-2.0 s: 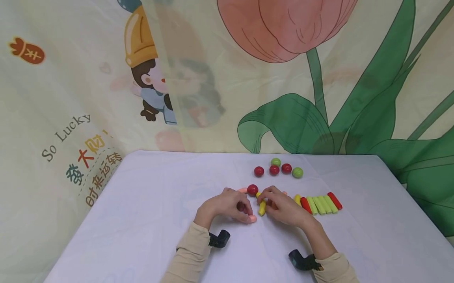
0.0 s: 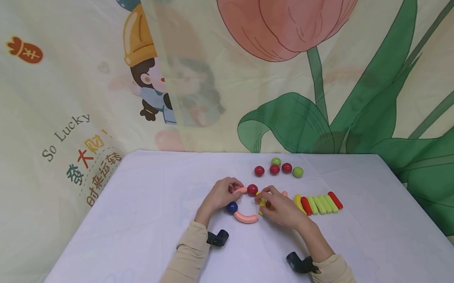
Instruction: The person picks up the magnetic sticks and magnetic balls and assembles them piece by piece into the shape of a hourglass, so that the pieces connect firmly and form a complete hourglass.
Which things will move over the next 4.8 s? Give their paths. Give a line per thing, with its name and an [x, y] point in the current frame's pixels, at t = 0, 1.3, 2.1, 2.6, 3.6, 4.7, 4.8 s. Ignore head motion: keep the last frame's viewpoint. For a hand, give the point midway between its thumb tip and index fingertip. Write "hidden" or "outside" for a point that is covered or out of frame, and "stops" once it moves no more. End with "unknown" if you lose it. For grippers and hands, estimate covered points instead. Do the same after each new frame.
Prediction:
green magnetic ball: [298, 172] [298, 172] [298, 172] [297, 171] [301, 173] [288, 181] [287, 182]
right hand: [256, 208] [266, 194] [284, 179] [294, 172] [296, 173] [283, 181] [282, 182]

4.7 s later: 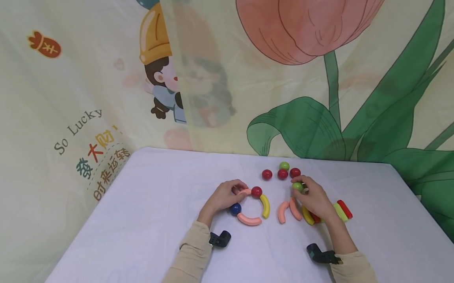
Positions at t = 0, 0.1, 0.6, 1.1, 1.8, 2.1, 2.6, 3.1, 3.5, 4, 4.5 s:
green magnetic ball: [297, 187] [296, 188] [290, 193] [282, 197] [272, 204] [267, 207] [264, 211] [262, 214] [261, 215] stops
pink curved magnetic stick: [282, 211] [282, 211] [282, 211] [282, 211] hidden hidden hidden hidden hidden [290, 202] hidden
left hand: [246, 193] [246, 193] [246, 192] [252, 199] [254, 222] [253, 224] [250, 222] [248, 221] stops
right hand: [292, 186] [291, 187] [284, 192] [276, 197] [268, 205] [264, 210] [260, 215] [259, 217] [262, 212] stops

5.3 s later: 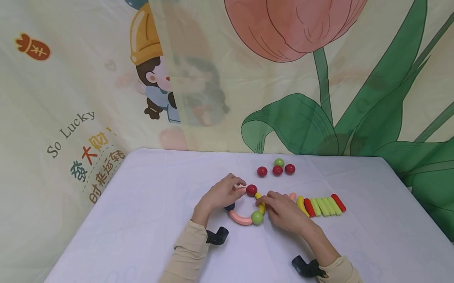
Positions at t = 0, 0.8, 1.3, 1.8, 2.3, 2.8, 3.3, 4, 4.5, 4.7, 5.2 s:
pink curved magnetic stick: [240, 220] [249, 222] stops
right hand: [260, 210] [263, 205] [269, 201] [278, 197] [288, 192] [298, 191] [313, 189] [332, 195] [334, 199] [332, 199] [333, 195]

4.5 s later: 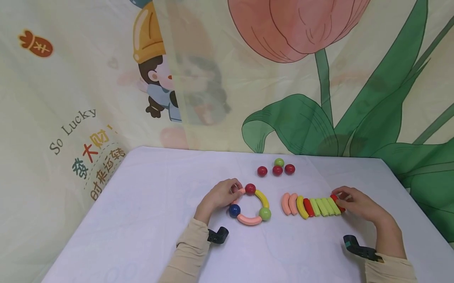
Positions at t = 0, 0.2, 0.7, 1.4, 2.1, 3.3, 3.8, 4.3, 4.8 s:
short red magnetic stick: [338, 202] [337, 201] [336, 197] [329, 189] [312, 190] [290, 196] [285, 197] [278, 200] [272, 203]
right hand: [333, 200] [331, 199] [333, 195] [324, 185] [311, 188] [288, 195] [283, 197] [276, 200] [271, 202]

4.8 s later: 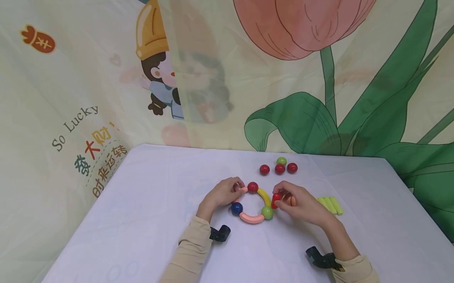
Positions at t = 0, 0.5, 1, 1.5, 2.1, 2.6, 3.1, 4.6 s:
yellow curved magnetic stick: [265, 197] [265, 197] [265, 197] [264, 196] [255, 196] [252, 197] [243, 195] [240, 206]
pink curved magnetic stick: [251, 219] [251, 219] [251, 219] [252, 221] [252, 224] [252, 226] [263, 212] [262, 191]
pink curved magnetic stick: [241, 191] [241, 191] [241, 191] [236, 199] [230, 209] [229, 214] [237, 224] [266, 219]
red magnetic ball: [253, 187] [253, 187] [253, 187] [252, 188] [240, 190] [235, 199] [230, 208] [248, 217]
blue magnetic ball: [237, 208] [237, 208] [237, 208] [237, 211] [235, 219] [234, 223] [255, 226] [273, 204]
green magnetic ball: [267, 212] [267, 212] [267, 212] [267, 213] [263, 210] [261, 211] [255, 197] [247, 191]
short red magnetic stick: [275, 201] [271, 203] [270, 204] [270, 204] [264, 200] [262, 201] [255, 188] [246, 183]
left hand: [243, 191] [243, 191] [243, 191] [250, 186] [247, 193] [254, 198] [242, 195] [245, 192]
right hand: [274, 200] [270, 203] [269, 204] [279, 197] [298, 192] [307, 193] [313, 195] [331, 199]

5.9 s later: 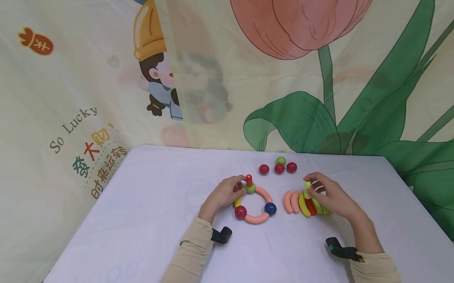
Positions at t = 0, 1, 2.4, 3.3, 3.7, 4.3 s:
yellow curved magnetic stick: [237, 201] [238, 202] [238, 202] [238, 201] [238, 206] [243, 218]
pink curved magnetic stick: [257, 219] [257, 220] [257, 220] [257, 220] [263, 221] [272, 218]
red magnetic ball: [240, 212] [241, 212] [241, 212] [241, 212] [244, 219] [258, 226]
green magnetic ball: [250, 188] [251, 188] [251, 188] [251, 188] [247, 190] [242, 201]
short red magnetic stick: [249, 180] [250, 180] [250, 180] [251, 180] [247, 183] [241, 193]
short light green magnetic stick: [308, 189] [294, 192] [277, 199] [273, 202] [274, 198] [272, 191]
left hand: [246, 188] [247, 187] [251, 187] [249, 188] [248, 193] [240, 201]
right hand: [305, 187] [294, 191] [276, 199] [278, 199] [303, 193] [317, 194]

